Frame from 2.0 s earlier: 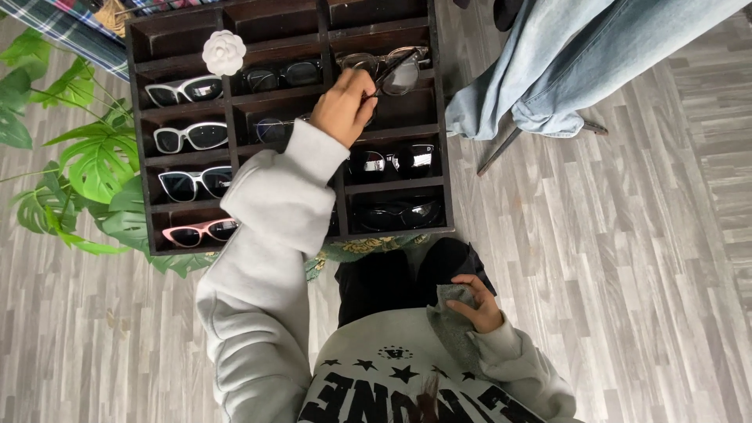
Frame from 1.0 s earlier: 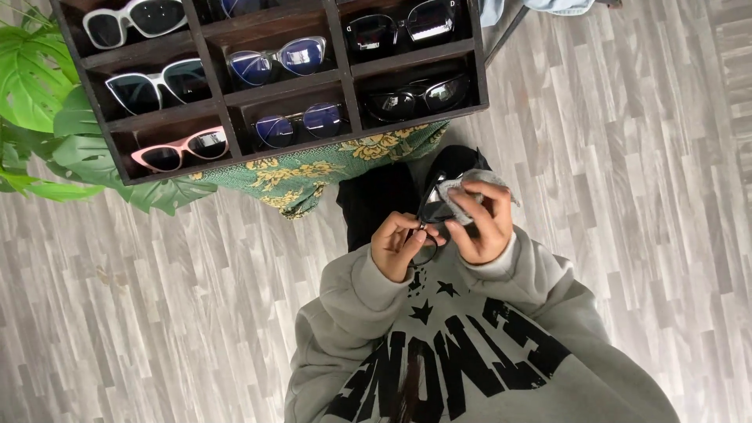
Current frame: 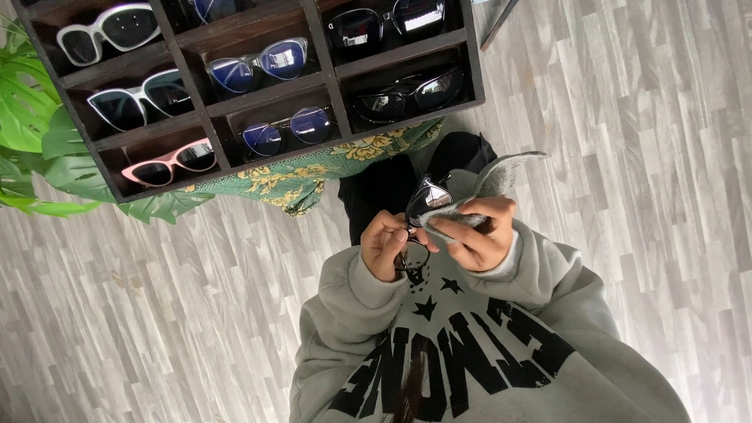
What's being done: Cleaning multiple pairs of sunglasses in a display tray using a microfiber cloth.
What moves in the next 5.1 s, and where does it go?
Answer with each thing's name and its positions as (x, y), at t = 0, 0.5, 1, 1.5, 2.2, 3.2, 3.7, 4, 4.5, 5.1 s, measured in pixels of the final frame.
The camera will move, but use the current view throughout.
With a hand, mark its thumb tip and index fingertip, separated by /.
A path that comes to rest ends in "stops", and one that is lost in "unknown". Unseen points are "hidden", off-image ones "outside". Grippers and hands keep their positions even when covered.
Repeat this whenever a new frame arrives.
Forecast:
black-framed clear glasses: (419, 226) (416, 225) (430, 233) (437, 230) (443, 225) (434, 228) (434, 227) (435, 228) (440, 232) (436, 234)
grey microfiber cloth: (482, 195) (478, 194) (454, 226) (453, 226) (459, 224) (493, 193) (504, 190) (499, 188) (514, 181) (484, 177)
left hand: (402, 231)/(406, 238) (395, 230)/(402, 235) (411, 238)/(417, 242) (418, 232)/(423, 238) (424, 226)/(429, 232) (417, 233)/(420, 237) (414, 234)/(416, 238) (415, 235)/(420, 238) (421, 236)/(427, 239) (426, 231)/(430, 241)
right hand: (455, 236)/(436, 224) (456, 230)/(437, 222) (474, 216)/(448, 213) (468, 215)/(443, 204) (466, 217)/(449, 209) (458, 232)/(450, 220) (451, 236)/(445, 226) (453, 238)/(448, 228) (497, 242)/(490, 213) (459, 215)/(447, 198)

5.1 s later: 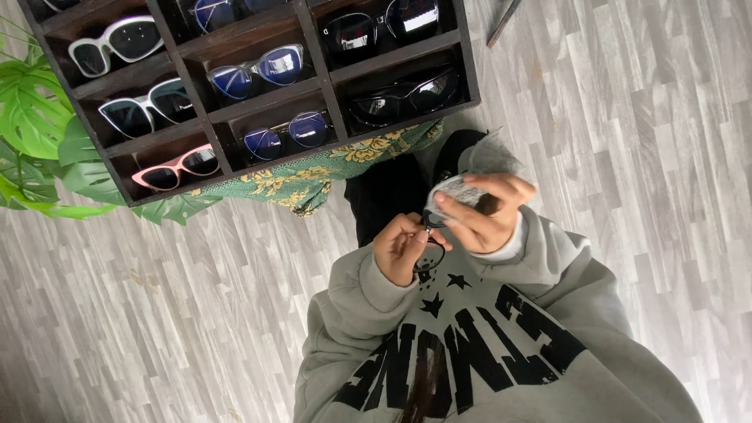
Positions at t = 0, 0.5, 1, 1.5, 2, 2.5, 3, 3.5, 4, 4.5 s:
black-framed clear glasses: (431, 235) (432, 218) (425, 208) (404, 177) (409, 169) (397, 183) (410, 193) (419, 203) (402, 211) (409, 225)
grey microfiber cloth: (476, 179) (452, 194) (438, 195) (435, 173) (419, 185) (422, 213) (423, 222) (442, 219) (454, 200) (492, 239)
left hand: (421, 232)/(425, 242) (415, 221)/(421, 226) (410, 209)/(412, 216) (383, 205)/(401, 185) (361, 212)/(393, 187) (365, 216)/(391, 190) (370, 220)/(404, 203) (410, 204)/(412, 214) (415, 204)/(409, 210) (417, 222)/(411, 222)
right hand: (452, 217)/(439, 199) (486, 185)/(450, 192) (458, 187)/(432, 180) (423, 231)/(411, 202) (421, 238)/(395, 220) (443, 185)/(406, 184) (434, 203)/(420, 213) (428, 210)/(431, 209) (423, 209)/(425, 207) (507, 199)/(497, 212)

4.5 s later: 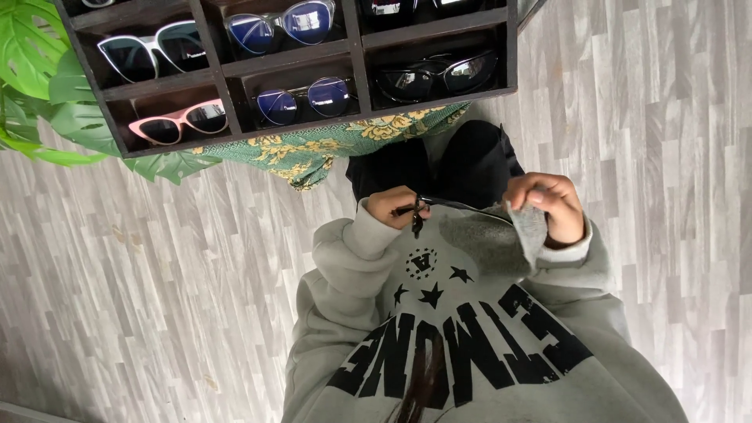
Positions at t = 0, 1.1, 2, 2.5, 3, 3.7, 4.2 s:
black-framed clear glasses: (423, 211) (394, 197) (393, 194) (434, 240) (449, 235) (428, 235) (435, 234)
grey microfiber cloth: (508, 235) (481, 216) (578, 188) (458, 170) (472, 159) (458, 190) (438, 198)
left hand: (431, 209)/(426, 209) (396, 188)/(398, 194) (405, 194)/(396, 191) (444, 243)/(452, 252) (453, 226)/(459, 239) (452, 219)/(457, 226) (440, 219)/(451, 219)
right hand: (529, 196)/(516, 208) (494, 172)/(500, 177) (730, 207)/(676, 175) (490, 185)/(484, 180) (479, 159)/(484, 164) (460, 200)/(468, 191) (442, 190)/(456, 174)

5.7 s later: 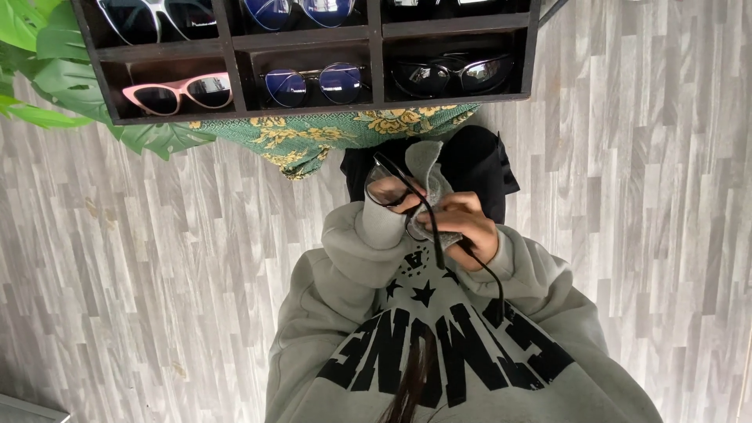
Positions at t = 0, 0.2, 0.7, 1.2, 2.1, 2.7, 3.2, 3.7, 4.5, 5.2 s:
black-framed clear glasses: (409, 209) (394, 207) (396, 209) (412, 228) (414, 221) (436, 226) (427, 227) outside outside outside
grey microfiber cloth: (431, 188) (431, 212) (421, 178) (439, 191) (490, 252) (486, 218) (476, 213) (476, 207) (483, 192) (469, 184)
left hand: (380, 192)/(422, 193) (387, 209)/(412, 190) (404, 225)/(403, 174) (411, 229)/(427, 204) (407, 221)/(422, 201) (439, 232)/(450, 216) (437, 227)/(443, 214) outside outside outside
right hand: (445, 244)/(425, 228) (446, 237)/(437, 226) (440, 228)/(408, 212) (448, 237)/(425, 218) (483, 277)/(476, 244) (463, 231)/(472, 196) (482, 227)/(461, 224) (486, 194)/(477, 184) (492, 163)/(481, 158) (478, 158)/(473, 150)

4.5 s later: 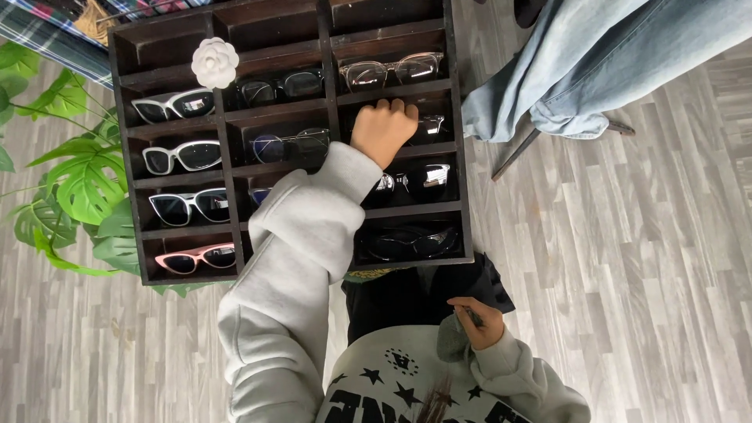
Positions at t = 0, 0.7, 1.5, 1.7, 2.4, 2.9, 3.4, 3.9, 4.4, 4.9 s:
black-framed clear glasses: (418, 126) (394, 133) (394, 133) (394, 133) hidden hidden hidden hidden hidden hidden
clear-framed blue-lens glasses: (290, 145) (289, 145) (244, 181) (326, 271) (413, 361) (404, 372) (405, 383) (401, 377) (396, 355) (375, 339)
grey microfiber cloth: (455, 335) (443, 325) (437, 337) (438, 327) (456, 330) (429, 333) (427, 350) (433, 354) (424, 347) (391, 362)
left hand: (384, 119)/(397, 119) (273, 152)/(279, 132) (246, 194)/(234, 193) (310, 288)/(323, 279) (392, 370)/(409, 375) (388, 374)/(404, 385) (392, 382)/(404, 397) (386, 379)/(403, 391) (374, 362)/(391, 373) (344, 376)/(385, 353)
right hand: (459, 307)/(450, 302) (448, 301)/(444, 292) (451, 317)/(459, 326) (468, 316)/(465, 314) (447, 381)/(447, 364) (432, 383)/(419, 358) (432, 379)/(419, 355) (418, 394)/(399, 376) (414, 387)/(396, 371) (380, 393)/(373, 375)

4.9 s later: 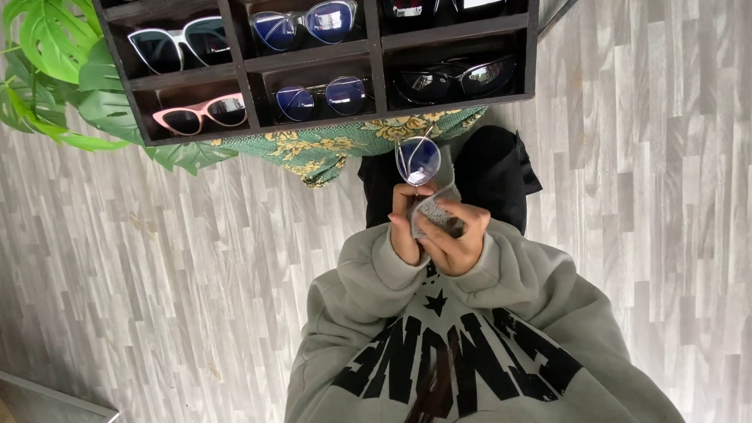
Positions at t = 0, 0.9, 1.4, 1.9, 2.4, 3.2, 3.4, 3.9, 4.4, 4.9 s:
clear-framed blue-lens glasses: (417, 182) (413, 196) (395, 197) (393, 196) (360, 195) (384, 193) (394, 197) (379, 195) (411, 201) (424, 203)
grey microfiber cloth: (437, 202) (453, 226) (492, 220) (454, 232) (466, 203) (455, 208) (452, 215) (536, 194) (421, 180) (457, 202)
left hand: (386, 216)/(428, 196) (403, 194)/(421, 190) (390, 205)/(392, 208) (398, 198)/(406, 211) (362, 182)/(376, 197) (383, 188)/(393, 200) (394, 190)/(402, 205) (383, 192)/(385, 214) (414, 199)/(422, 219) (424, 195)/(431, 210)
right hand: (426, 233)/(417, 215) (437, 204)/(433, 188) (489, 191)/(470, 197) (441, 205)/(435, 202) (511, 163)/(495, 153) (468, 228)/(469, 184) (476, 211)/(488, 182) (587, 234)/(568, 204) (439, 228)/(425, 225) (452, 252)/(435, 261)

